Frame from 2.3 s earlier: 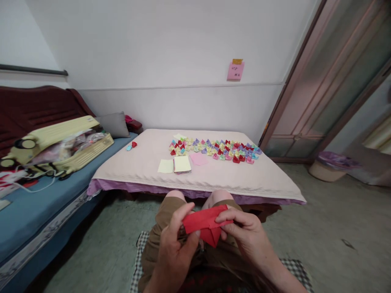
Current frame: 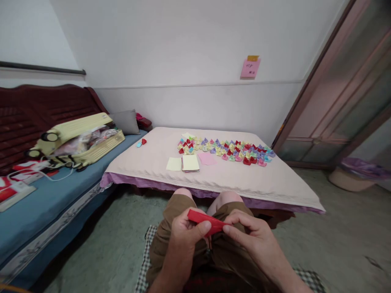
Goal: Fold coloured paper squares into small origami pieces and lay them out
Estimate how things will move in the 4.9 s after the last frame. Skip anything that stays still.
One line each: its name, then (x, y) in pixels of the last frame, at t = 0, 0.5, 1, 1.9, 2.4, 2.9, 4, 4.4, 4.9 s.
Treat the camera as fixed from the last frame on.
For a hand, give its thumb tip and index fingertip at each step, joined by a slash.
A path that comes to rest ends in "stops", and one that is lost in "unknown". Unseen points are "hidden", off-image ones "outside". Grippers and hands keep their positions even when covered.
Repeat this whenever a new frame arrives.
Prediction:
red origami paper: (208, 223) (207, 226) (208, 225) (216, 226) (212, 224) (212, 223) (209, 229) (215, 248) (217, 250)
left hand: (210, 221)/(205, 218) (213, 225)/(212, 229) (201, 213)/(206, 222) (206, 224)/(204, 217) (209, 227)/(211, 221) (206, 226)/(209, 221) (207, 221)/(204, 215) (204, 220)/(205, 219) (208, 224)/(209, 224)
right hand: (223, 224)/(226, 234) (217, 227)/(220, 240) (221, 232)/(222, 239) (221, 230)/(219, 219) (219, 232)/(216, 220) (218, 229)/(216, 219) (214, 233)/(211, 223) (217, 239)/(215, 224) (219, 242)/(216, 225)

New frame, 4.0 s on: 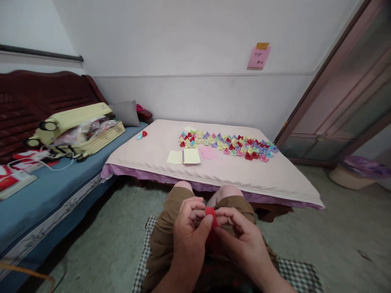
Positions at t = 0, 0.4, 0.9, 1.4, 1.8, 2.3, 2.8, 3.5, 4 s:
red origami paper: (211, 221) (217, 240) (219, 242) (219, 241) (219, 241) (220, 245) (220, 246) (223, 245) (219, 241)
left hand: (209, 213)/(207, 208) (207, 212)/(207, 212) (211, 216)/(212, 216) (211, 218)/(216, 220) (212, 217)/(215, 219) (212, 213)/(218, 223) (213, 216)/(219, 226) (207, 208)/(213, 229) (208, 215)/(209, 226)
right hand: (216, 225)/(213, 215) (220, 232)/(218, 217) (222, 234)/(218, 218) (221, 234)/(217, 216) (221, 234)/(218, 216) (221, 240)/(218, 219) (221, 240)/(219, 219) (221, 235)/(220, 216) (219, 229)/(219, 216)

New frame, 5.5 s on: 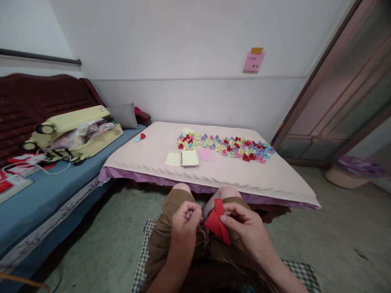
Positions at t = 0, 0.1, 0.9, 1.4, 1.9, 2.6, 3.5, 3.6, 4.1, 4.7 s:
red origami paper: (217, 221) (215, 222) (208, 226) (209, 224) (209, 224) (209, 224) (208, 230) (208, 227) (208, 229) (207, 234)
left hand: (202, 209)/(203, 214) (201, 211)/(201, 211) (202, 213)/(205, 216) (203, 211)/(212, 214) (206, 214)/(204, 220) (205, 214)/(210, 220) (199, 212)/(200, 211) (200, 213)/(202, 214) (203, 215)/(206, 218) (206, 215)/(205, 212)
right hand: (219, 215)/(217, 212) (217, 217)/(216, 213) (212, 226)/(206, 216) (213, 223)/(208, 214) (212, 222)/(207, 215) (211, 224)/(207, 215) (211, 226)/(207, 217) (212, 226)/(207, 216) (212, 227)/(206, 222) (210, 229)/(206, 221)

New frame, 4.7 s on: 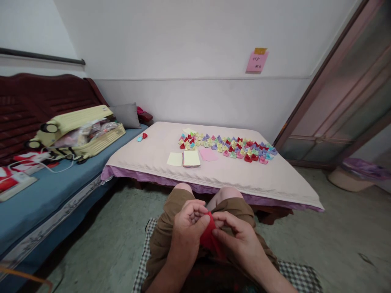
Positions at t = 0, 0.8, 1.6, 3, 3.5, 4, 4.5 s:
red origami paper: (210, 234) (211, 235) (214, 238) (218, 241) (221, 244) (221, 242) (214, 221)
left hand: (208, 215)/(207, 212) (206, 213)/(209, 220) (207, 218)/(212, 217) (207, 216)/(213, 215) (211, 223)/(214, 226) (214, 220)/(214, 227) (204, 212)/(201, 213)
right hand: (212, 229)/(208, 221) (213, 228)/(211, 218) (216, 230)/(214, 218) (219, 233)/(214, 217) (218, 232)/(215, 218) (216, 228)/(216, 216) (227, 221)/(227, 215)

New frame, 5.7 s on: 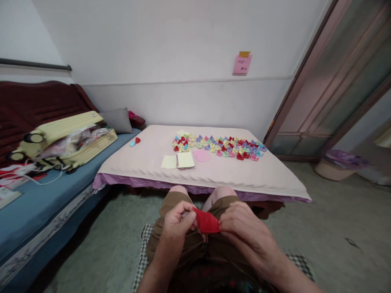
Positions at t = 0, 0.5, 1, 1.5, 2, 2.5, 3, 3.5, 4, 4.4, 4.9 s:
red origami paper: (206, 221) (210, 229) (213, 229) (208, 222) (209, 221) (210, 223) (207, 218) stops
left hand: (197, 212)/(197, 214) (207, 217)/(219, 224) (211, 223)/(215, 219) (204, 215)/(204, 216) (202, 219)/(206, 209) (205, 219)/(206, 213) (201, 222)/(207, 222) (206, 223)/(206, 220) (203, 220)/(204, 210) (203, 218)/(207, 219) (212, 223)/(210, 221)
right hand: (226, 231)/(220, 236) (218, 219)/(215, 224) (215, 215)/(218, 222) (212, 220)/(213, 221) (216, 219)/(212, 208) (216, 221)/(211, 212) (218, 223)/(212, 226) (216, 219)/(217, 223) (216, 217)/(211, 213) (217, 216)/(215, 220) (211, 218)/(212, 225)

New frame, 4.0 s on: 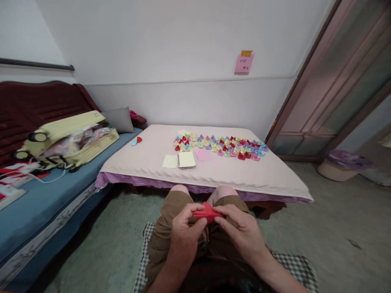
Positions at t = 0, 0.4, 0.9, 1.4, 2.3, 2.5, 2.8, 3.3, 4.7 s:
red origami paper: (208, 213) (208, 214) (208, 216) (208, 214) (214, 220) (211, 221) (210, 224) (211, 218) (205, 217)
left hand: (204, 218)/(205, 209) (204, 217)/(208, 218) (213, 221)/(211, 220) (208, 217)/(205, 209) (208, 214)/(209, 209) (213, 221)/(212, 213) (213, 224)/(208, 223) (209, 221)/(205, 208) (198, 213)/(206, 220)
right hand: (217, 216)/(212, 212) (218, 214)/(216, 218) (212, 217)/(213, 224) (215, 217)/(215, 218) (215, 217)/(219, 224) (213, 220)/(215, 226) (212, 222)/(215, 227) (215, 215)/(219, 221) (208, 215)/(209, 219)

